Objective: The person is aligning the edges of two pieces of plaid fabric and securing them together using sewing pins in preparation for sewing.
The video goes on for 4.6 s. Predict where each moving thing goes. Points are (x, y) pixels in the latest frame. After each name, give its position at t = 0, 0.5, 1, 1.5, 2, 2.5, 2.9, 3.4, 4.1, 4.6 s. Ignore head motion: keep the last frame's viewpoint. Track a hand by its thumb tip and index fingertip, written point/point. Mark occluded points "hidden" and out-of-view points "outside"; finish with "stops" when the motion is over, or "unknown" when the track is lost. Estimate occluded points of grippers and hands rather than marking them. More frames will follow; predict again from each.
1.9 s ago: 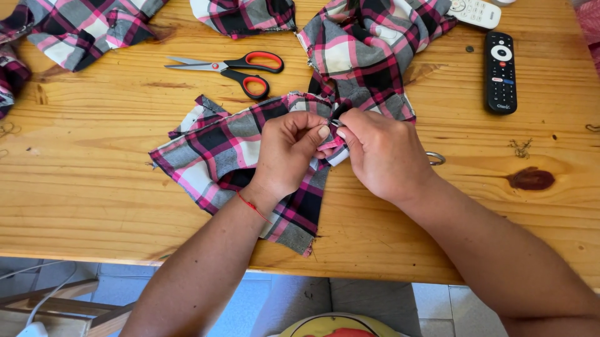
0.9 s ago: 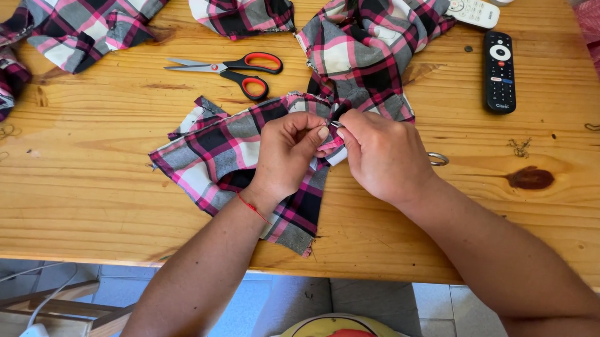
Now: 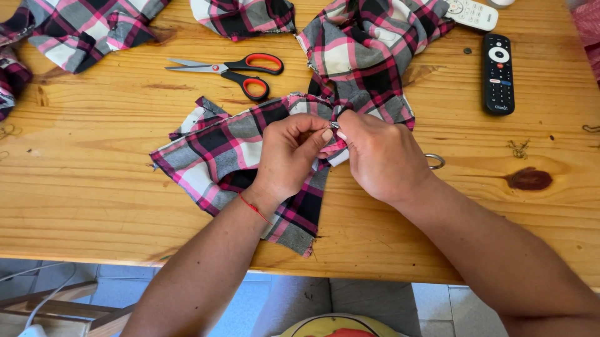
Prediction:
small metal thread snips: (337, 126) (335, 129) (334, 131) (350, 129) (369, 122) (367, 119) (363, 121) (338, 124) stops
right hand: (350, 129)/(347, 143) (347, 128)/(348, 141) (346, 132)/(346, 141) (335, 136)/(330, 108) (350, 124)/(349, 126) (349, 120)/(349, 128) (382, 116)/(352, 89) (348, 127)/(347, 133) (345, 127)/(346, 129) (349, 129)/(350, 137)

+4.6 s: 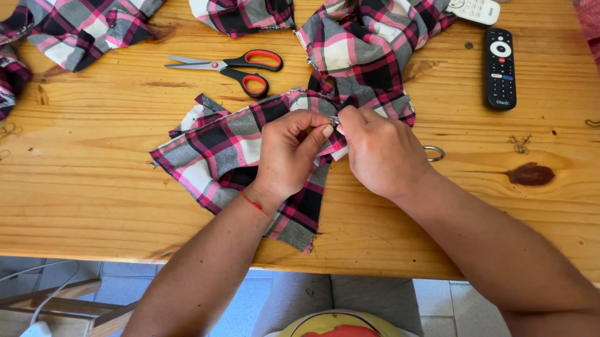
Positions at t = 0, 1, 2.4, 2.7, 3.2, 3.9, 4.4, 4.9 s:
small metal thread snips: (337, 122) (335, 122) (348, 122) (346, 128) (341, 129) (368, 90) (336, 124) (335, 124)
left hand: (331, 124)/(335, 127) (328, 124)/(332, 129) (330, 131)/(333, 137) (334, 135)/(333, 139) (325, 135)/(329, 139) (328, 126)/(324, 136) (325, 124)/(329, 129) (325, 125)/(329, 131)
right hand: (349, 125)/(350, 133) (342, 121)/(345, 132) (341, 126)/(351, 131) (342, 129)/(347, 135) (341, 130)/(342, 133) (369, 103)/(369, 53) (343, 124)/(350, 139) (343, 122)/(349, 137)

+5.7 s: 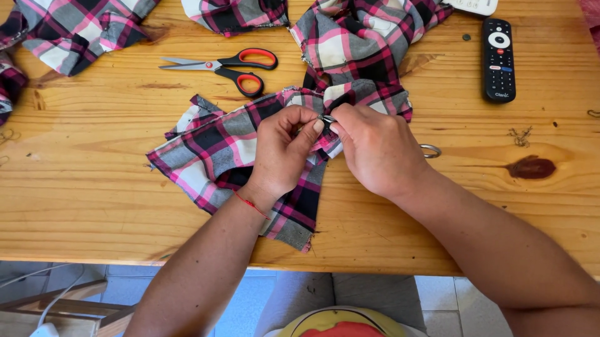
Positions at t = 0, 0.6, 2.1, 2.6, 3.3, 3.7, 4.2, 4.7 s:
small metal thread snips: (329, 120) (329, 119) (337, 111) (356, 110) (355, 111) (440, 136) (332, 118) (331, 118)
left hand: (322, 121)/(325, 126) (322, 120)/(324, 125) (330, 131)/(330, 134) (324, 127)/(327, 129) (325, 125)/(327, 126) (320, 122)/(322, 123) stops
right hand: (336, 119)/(340, 131) (335, 119)/(340, 130) (342, 113)/(340, 118) (347, 116)/(346, 122) (344, 113)/(345, 122) (358, 106)/(339, 88) (341, 116)/(345, 129) (340, 117)/(344, 131)

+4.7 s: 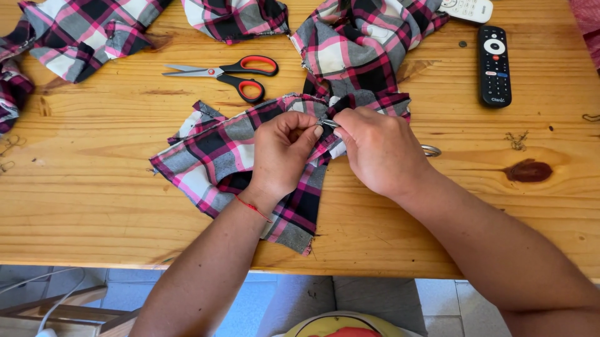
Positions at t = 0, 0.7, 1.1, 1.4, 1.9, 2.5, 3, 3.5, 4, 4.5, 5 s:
small metal thread snips: (331, 124) (347, 118) (351, 120) (345, 127) (342, 113) (328, 123) (329, 124) (329, 123) (328, 124) (329, 125) (333, 131)
left hand: (320, 128)/(321, 126) (325, 132)/(327, 130) (324, 132)/(325, 130) (328, 134)/(326, 137) (321, 129)/(322, 132) (314, 124)/(314, 124) (317, 126)/(318, 126) (318, 126)/(319, 128) (321, 129)/(324, 131) (325, 131)/(327, 130) (325, 136)/(333, 136)
right hand: (339, 122)/(343, 135) (336, 121)/(331, 108) (341, 120)/(341, 124) (337, 127)/(340, 135) (344, 125)/(344, 107) (339, 127)/(339, 134) stops

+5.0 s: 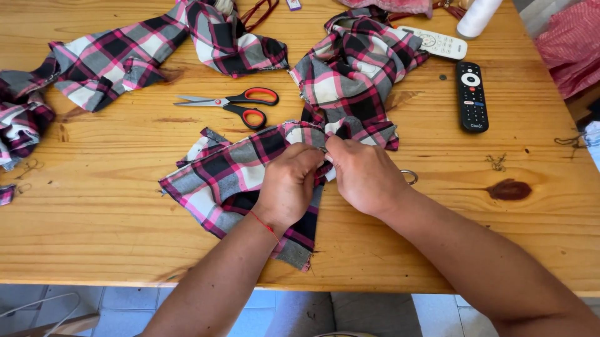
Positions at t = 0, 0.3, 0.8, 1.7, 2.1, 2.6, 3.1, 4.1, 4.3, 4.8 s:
small metal thread snips: (328, 154) (335, 143) (335, 150) (331, 145) (323, 148) (323, 148) (324, 146) (323, 153) stops
left hand: (321, 159)/(328, 159) (317, 153)/(320, 152) (320, 158)/(324, 157) (312, 151)/(316, 153) (314, 152)/(317, 153) (316, 153)/(319, 152) (319, 151)/(320, 149) (321, 155)/(323, 156) (319, 157)/(321, 158) (331, 169)/(330, 170)
right hand: (336, 153)/(332, 156) (324, 153)/(322, 131) (330, 152)/(340, 157) (335, 145)/(326, 148) (334, 152)/(334, 158) (332, 151)/(332, 156) (331, 149)/(334, 152) (335, 153)/(332, 160) (328, 154)/(331, 162) (334, 159)/(328, 163)

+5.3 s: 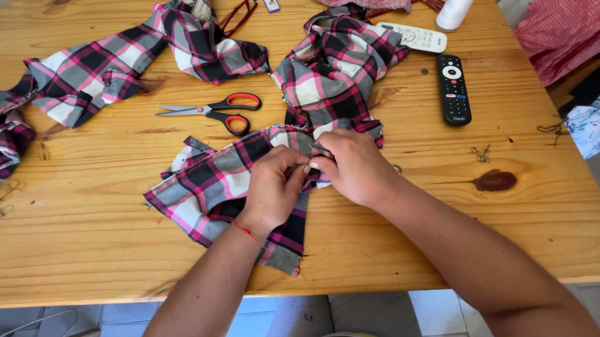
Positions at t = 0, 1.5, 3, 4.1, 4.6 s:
small metal thread snips: (321, 150) (308, 150) stops
left hand: (307, 165)/(309, 165) (300, 154)/(305, 153) stops

